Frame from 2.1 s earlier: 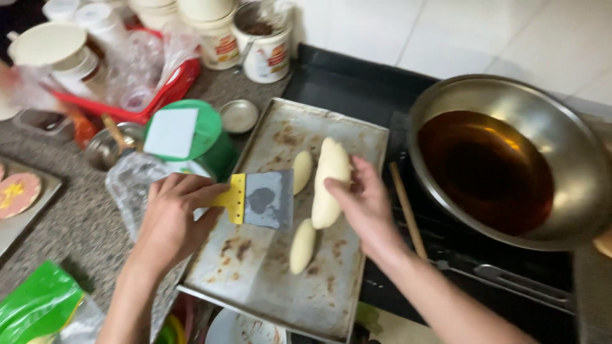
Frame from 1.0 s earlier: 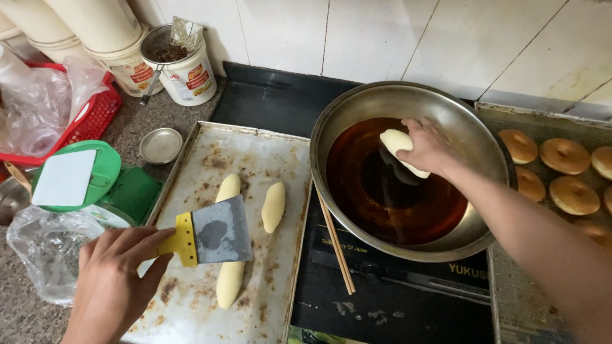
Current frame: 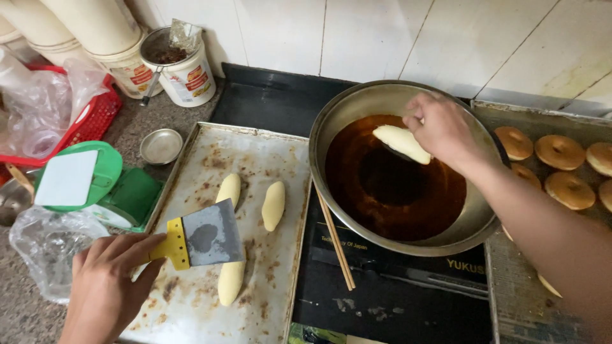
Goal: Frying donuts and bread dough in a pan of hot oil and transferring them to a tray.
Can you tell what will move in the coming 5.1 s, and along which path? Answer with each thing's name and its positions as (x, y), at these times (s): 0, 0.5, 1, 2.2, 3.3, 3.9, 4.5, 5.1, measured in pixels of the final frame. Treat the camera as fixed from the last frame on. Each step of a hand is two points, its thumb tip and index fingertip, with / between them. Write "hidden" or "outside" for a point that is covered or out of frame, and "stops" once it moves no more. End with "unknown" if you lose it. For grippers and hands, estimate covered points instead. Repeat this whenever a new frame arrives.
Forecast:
yellow-handled metal scraper: (191, 240) (166, 266) (189, 277) (205, 271) (197, 256) (199, 264) (189, 261) (164, 218)
oblong dough piece: (231, 278) (231, 278) (235, 269) (241, 265) (380, 159) (372, 165) (368, 172) (372, 176)
left hand: (159, 267)/(162, 239) (135, 279)/(141, 269) (167, 282)/(170, 271) (183, 275)/(187, 267) (165, 279)/(168, 252) (173, 288)/(172, 263) (162, 288)/(160, 260) (135, 225)/(140, 216)
right hand: (411, 120)/(413, 109) (265, 182)/(264, 178) (235, 253)/(251, 250) (230, 267)/(264, 246) (382, 165)/(390, 124) (368, 173)/(376, 136) (373, 149)/(381, 130) (272, 142)/(273, 137)

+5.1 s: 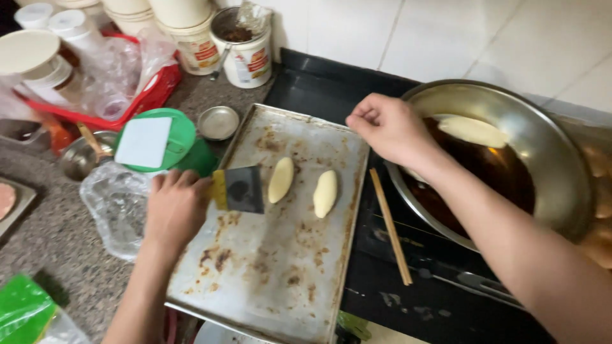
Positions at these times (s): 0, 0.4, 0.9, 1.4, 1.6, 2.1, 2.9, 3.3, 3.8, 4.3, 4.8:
yellow-handled metal scraper: (231, 189) (238, 181) (257, 176) (259, 174) (259, 174) (251, 174) (277, 192) (279, 201) (281, 202) (270, 201) (269, 184)
oblong dough piece: (280, 180) (280, 180) (290, 182) (287, 180) (288, 180) (288, 175) (473, 134) (455, 147) (448, 147) (437, 145) (437, 145)
left hand: (206, 193)/(210, 184) (217, 173)/(224, 172) (239, 173)/(242, 167) (242, 167)/(244, 168) (240, 171)/(244, 168) (227, 182)/(233, 170) (250, 214)/(251, 185) (254, 224)/(255, 197) (257, 225)/(257, 200) (248, 223)/(247, 198) (244, 198)/(249, 180)
right hand: (355, 125)/(355, 121) (287, 154)/(303, 154) (278, 177)/(295, 177) (280, 176)/(303, 176) (282, 177)/(302, 177) (281, 174)/(306, 165) (473, 139)/(480, 103) (456, 154)/(457, 122) (447, 157)/(447, 123) (453, 130)/(457, 109) (335, 115)/(339, 103)

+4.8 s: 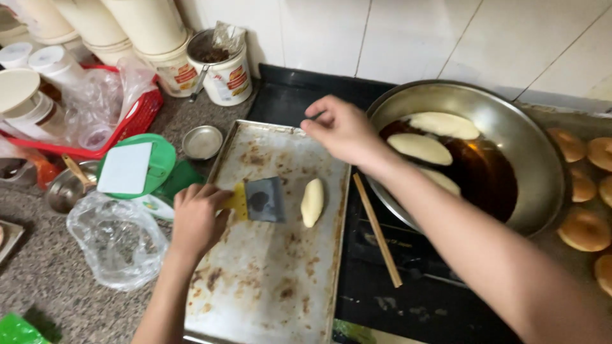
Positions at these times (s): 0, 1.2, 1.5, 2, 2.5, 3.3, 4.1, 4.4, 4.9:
yellow-handled metal scraper: (251, 201) (283, 200) (284, 202) (252, 196) (256, 207) (273, 229) (269, 238) (304, 275) (413, 339)
oblong dough piece: (312, 203) (323, 208) (322, 208) (298, 190) (433, 147) (472, 166) (493, 187) stops
left hand: (227, 216)/(231, 198) (269, 195)/(268, 197) (268, 200)/(268, 199) (231, 212)/(237, 193) (227, 228)/(228, 200) (239, 253)/(242, 224) (236, 258)/(240, 230) (273, 283)/(280, 262) (380, 341)/(389, 321)
right hand: (306, 130)/(309, 118) (312, 204)/(335, 200) (312, 204)/(337, 197) (287, 191)/(313, 172) (435, 161)/(451, 114) (468, 170)/(478, 144) (507, 148)/(502, 144) (565, 144)/(549, 141) outside

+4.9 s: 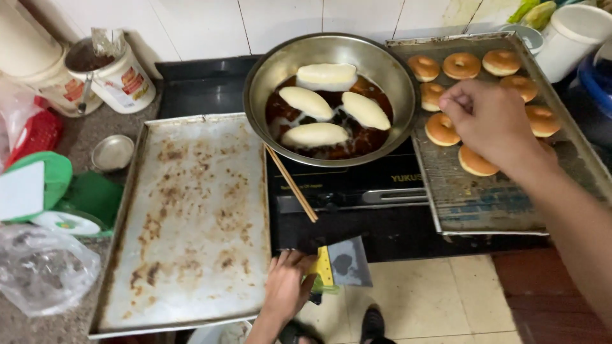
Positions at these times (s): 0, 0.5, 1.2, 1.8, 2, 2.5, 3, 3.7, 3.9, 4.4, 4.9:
yellow-handled metal scraper: (334, 265) (378, 229) (371, 239) stops
oblong dough piece: (315, 135) (315, 135) (315, 135) (315, 135) (315, 135) (315, 135) (315, 135) (314, 164) (308, 163) stops
wooden chopstick: (290, 183) (290, 183) (290, 183) (193, 175) (219, 148) (302, 124) (292, 147) (276, 157) (274, 152) (269, 141) (278, 142)
wooden chopstick: (294, 183) (294, 183) (294, 183) (196, 174) (223, 148) (316, 108) (380, 94) (370, 107) (368, 106) (366, 108) (364, 110)
left hand: (311, 278)/(316, 258) (353, 240)/(354, 221) (307, 219)/(314, 192) (206, 194)/(197, 184) (225, 159)/(216, 145) (316, 113)/(308, 117) (290, 143)/(285, 150) (274, 144)/(272, 156) (278, 134)/(270, 154) (271, 118)/(266, 134) (282, 120)/(275, 139)
right hand: (448, 105)/(448, 104) (512, 139)/(502, 134) (444, 146)/(432, 147) (376, 95)/(362, 85) (339, 91)/(322, 71) (350, 89)/(344, 85) (377, 97)/(373, 92) (369, 108)/(363, 108) (367, 104)/(363, 108) (364, 106)/(360, 109) (363, 109)/(358, 112)

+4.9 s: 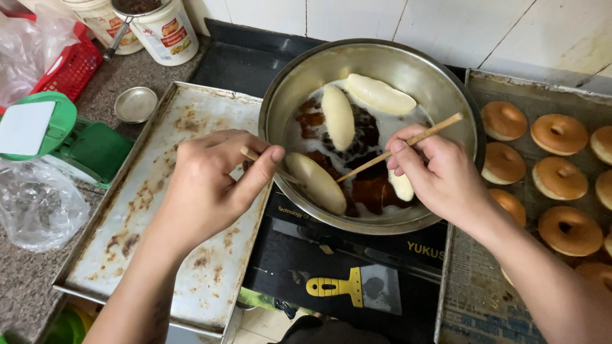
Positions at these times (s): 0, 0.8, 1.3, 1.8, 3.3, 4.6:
oblong dough piece: (316, 183) (316, 184) (319, 178) (326, 173) stops
oblong dough piece: (338, 117) (338, 117) (338, 117) (333, 110) (317, 105) (318, 101)
wooden chopstick: (274, 168) (280, 157) (276, 157) (277, 88) (298, 61) (311, 60)
wooden chopstick: (400, 149) (391, 151) (395, 146) (419, 85) (387, 87) (383, 92)
left hand: (277, 153)/(265, 170) (289, 141)/(277, 159) (279, 141)/(266, 155) (274, 69)/(272, 91) (302, 45)/(294, 58) (321, 45)/(308, 60)
right hand: (397, 150)/(390, 151) (387, 154)/(382, 152) (394, 150)/(388, 147) (427, 87)/(414, 90) (393, 78)/(380, 84) (388, 84)/(376, 91)

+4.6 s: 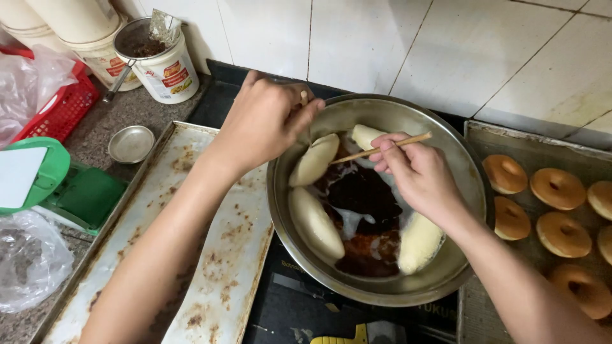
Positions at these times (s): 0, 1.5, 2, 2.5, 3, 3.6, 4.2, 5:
oblong dough piece: (315, 160) (374, 152) stops
wooden chopstick: (308, 119) (341, 147) (389, 202) (395, 201) (401, 204) (405, 202) (415, 201) (402, 194)
wooden chopstick: (381, 149) (531, 197) (520, 229) (510, 244) (513, 246) (488, 231) (509, 238) (554, 251)
left hand: (318, 108)/(304, 120) (351, 139)/(338, 142) (398, 192)/(379, 201) (403, 189)/(382, 204) (410, 195)/(366, 213) (417, 194)/(398, 204) (430, 187)/(407, 201) (415, 184)/(390, 196)
right hand: (386, 143)/(373, 148) (551, 201)/(520, 206) (530, 234)/(502, 229) (525, 253)/(510, 274) (528, 254)/(515, 281) (494, 236)/(477, 228) (520, 243)/(501, 238) (559, 255)/(535, 259)

